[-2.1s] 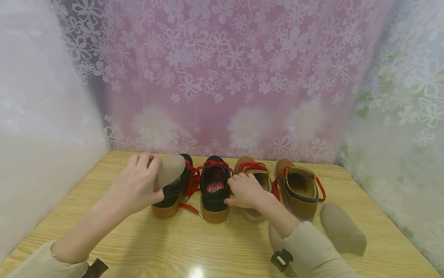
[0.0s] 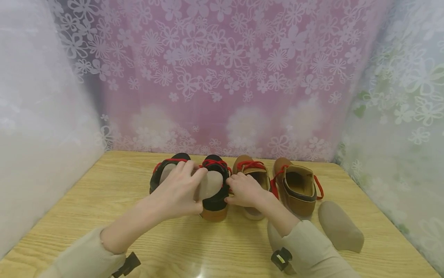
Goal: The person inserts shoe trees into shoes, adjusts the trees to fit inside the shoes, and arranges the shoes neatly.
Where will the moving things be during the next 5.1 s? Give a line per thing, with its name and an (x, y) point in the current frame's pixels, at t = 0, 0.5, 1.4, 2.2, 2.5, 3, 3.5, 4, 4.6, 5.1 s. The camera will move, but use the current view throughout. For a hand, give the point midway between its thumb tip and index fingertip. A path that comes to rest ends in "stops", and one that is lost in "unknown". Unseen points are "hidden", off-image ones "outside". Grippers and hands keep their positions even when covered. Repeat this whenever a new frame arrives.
beige cardboard shoe tree: (210, 184) (213, 184) (217, 182) (219, 180) stops
left hand: (206, 188) (210, 187) (218, 182) (221, 179) (221, 179) (223, 179) (223, 178) (226, 179) stops

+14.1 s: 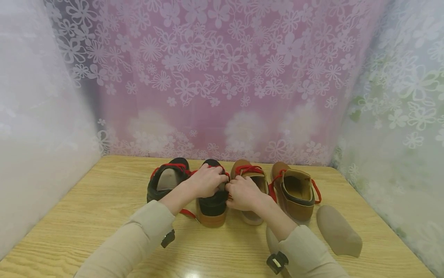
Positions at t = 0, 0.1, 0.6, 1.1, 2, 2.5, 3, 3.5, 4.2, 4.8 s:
left hand: (227, 185) (227, 185) (227, 185) (227, 185) (226, 182) (226, 180) (226, 181) (229, 180) (230, 181) (246, 195)
right hand: (235, 199) (235, 200) (235, 199) (234, 199) (234, 199) (235, 200) (234, 198) (239, 194) (250, 194) (268, 194)

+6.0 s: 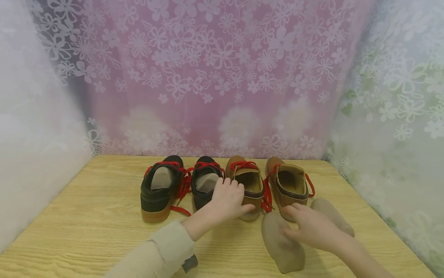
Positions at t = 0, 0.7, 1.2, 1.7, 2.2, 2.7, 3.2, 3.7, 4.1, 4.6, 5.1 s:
beige cardboard shoe tree: (282, 242) (282, 242) (277, 240) (277, 239) (277, 234) (280, 229) (287, 209) (286, 194) (276, 189) (269, 189) (261, 186)
right hand: (284, 223) (282, 248) (282, 251) (285, 251) (289, 241) (292, 235) (301, 217) (298, 201) (289, 194) (282, 189) (274, 186)

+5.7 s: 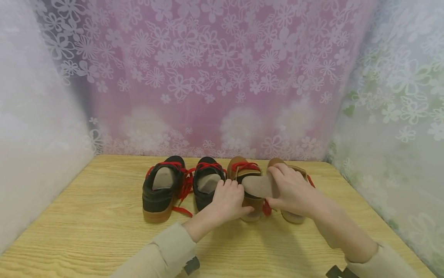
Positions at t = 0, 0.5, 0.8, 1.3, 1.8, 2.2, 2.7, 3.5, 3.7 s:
beige cardboard shoe tree: (260, 186) (259, 184) (258, 182) (255, 179) (252, 178) (250, 177) stops
right hand: (272, 183) (273, 181) (271, 178) (268, 175) (262, 175) (258, 176) (256, 175) stops

